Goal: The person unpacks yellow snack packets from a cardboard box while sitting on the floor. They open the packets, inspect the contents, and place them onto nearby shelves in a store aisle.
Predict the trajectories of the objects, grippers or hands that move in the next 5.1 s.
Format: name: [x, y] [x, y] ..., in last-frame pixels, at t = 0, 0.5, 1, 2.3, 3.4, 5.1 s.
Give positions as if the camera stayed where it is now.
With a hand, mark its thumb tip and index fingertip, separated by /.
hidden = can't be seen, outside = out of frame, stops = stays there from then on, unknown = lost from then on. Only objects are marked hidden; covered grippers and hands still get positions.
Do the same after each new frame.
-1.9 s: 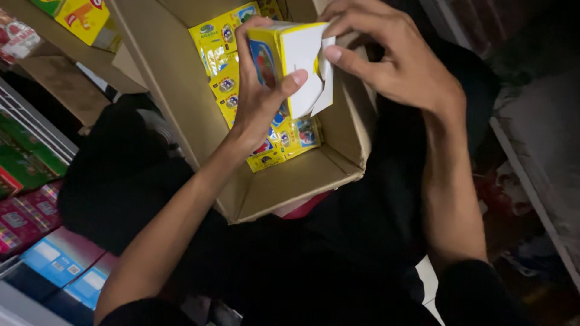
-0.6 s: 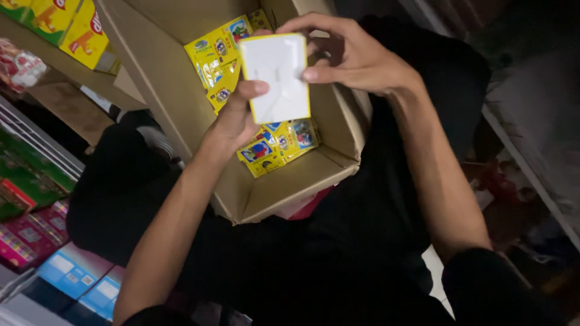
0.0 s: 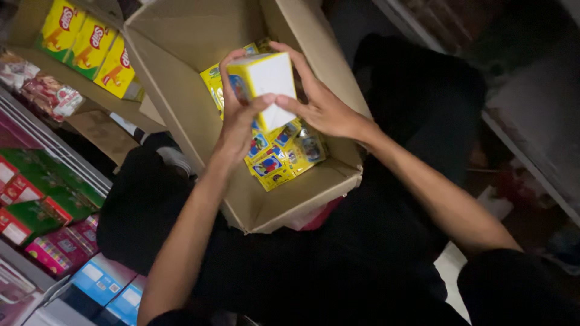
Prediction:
yellow Agarin display box: [263, 89] [270, 91] [317, 95] outside outside hidden
large cardboard box of yellow packets: [249, 113] [249, 113] [249, 113] [249, 113] [249, 113] [287, 129]
left hand: [274, 98]/[241, 51] [282, 91]/[225, 40] [396, 295]/[410, 250] unknown
right hand: [271, 97]/[270, 41] [295, 73]/[281, 43] [375, 65]/[317, 66] outside [483, 92]/[481, 55] [341, 153]/[343, 146]

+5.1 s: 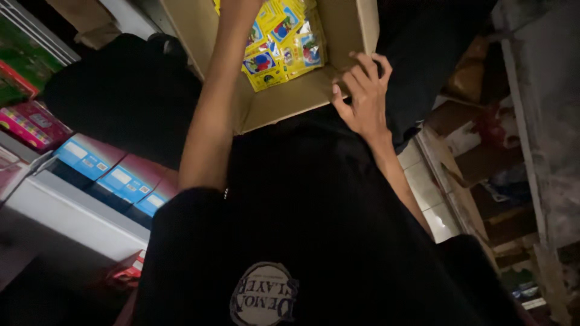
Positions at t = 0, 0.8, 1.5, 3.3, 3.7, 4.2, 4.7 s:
large cardboard box of yellow packets: [276, 45] [284, 39] [283, 61] stops
left hand: [275, 15]/outside [293, 8]/outside [359, 91]/[377, 56] unknown
right hand: [334, 89]/[338, 82] [337, 98]/[344, 96] [454, 122]/[462, 115] unknown

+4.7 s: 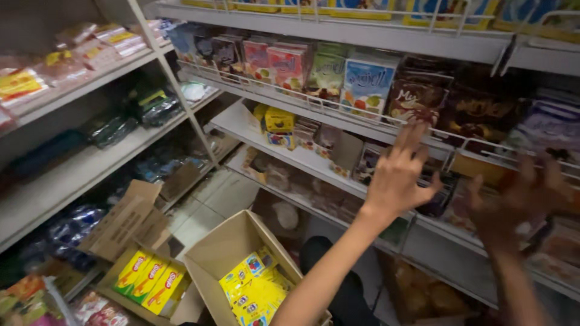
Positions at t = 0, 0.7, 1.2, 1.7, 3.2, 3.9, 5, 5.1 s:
large cardboard box of yellow packets: [246, 272] [246, 272] [246, 272] [236, 283] [247, 306] [233, 272] stops
left hand: [436, 175]/[425, 153] [449, 169]/[441, 158] [433, 198]/[428, 185] [231, 316]/[198, 300] outside [342, 276]/[342, 252] [390, 21]/outside [379, 26]/outside
right hand: [483, 181]/[524, 160] [486, 175]/[548, 151] [467, 176]/[542, 150] outside outside [341, 280]/[345, 268] unknown

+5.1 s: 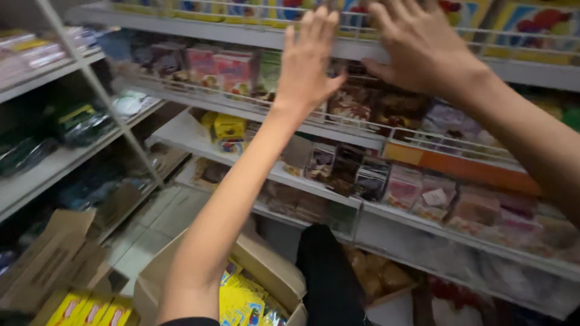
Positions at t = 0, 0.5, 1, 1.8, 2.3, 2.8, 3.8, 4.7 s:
yellow Agarin display box: [201, 125] [201, 125] hidden hidden [227, 135] [223, 135] [214, 134] hidden
large cardboard box of yellow packets: [231, 285] [231, 285] [231, 285] [231, 285] [231, 285] [231, 285] [231, 285] [204, 259]
left hand: [338, 64]/[332, 5] [354, 46]/outside [339, 54]/[315, 4] [281, 244]/[280, 234] [230, 136]/[208, 123] unknown
right hand: [366, 62]/[368, 1] [399, 78]/[394, 15] [434, 106]/[431, 46] [292, 228]/[289, 218] [275, 242]/[270, 231] [276, 239]/[271, 229] [262, 242]/[258, 228] [283, 278]/[289, 258]

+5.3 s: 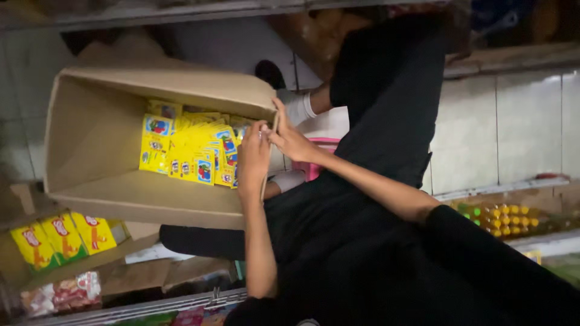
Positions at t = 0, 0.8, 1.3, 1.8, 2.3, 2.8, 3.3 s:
large cardboard box of yellow packets: [163, 145] [193, 153] [266, 111] [189, 100] [185, 163] [223, 153] [204, 164]
left hand: [263, 128]/[262, 120] [298, 131]/[275, 108] [339, 112]/[308, 84] [218, 167]/[202, 173] [280, 183]/[272, 172] [228, 147]/[210, 143] [159, 199]/[141, 199]
right hand: [265, 129]/[276, 98] [296, 123]/[288, 107] [359, 158]/[340, 151] [340, 157]/[326, 143] [323, 175]/[309, 162] [326, 177]/[297, 154] [292, 112]/[262, 90]

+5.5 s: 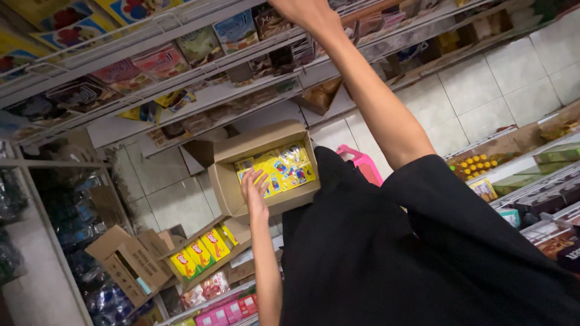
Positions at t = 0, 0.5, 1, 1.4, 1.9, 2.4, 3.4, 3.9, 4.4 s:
yellow Satelit display box: hidden hidden hidden [290, 100] [299, 134] [283, 133] [267, 138] [268, 168] [261, 180]
left hand: [249, 175]/[253, 169] [251, 174]/[256, 167] [253, 175]/[257, 168] [251, 160]/[254, 146] [275, 142]/[261, 124] [287, 160]/[256, 133] [255, 177]/[223, 145] [268, 207]/[214, 142] [253, 216]/[216, 168]

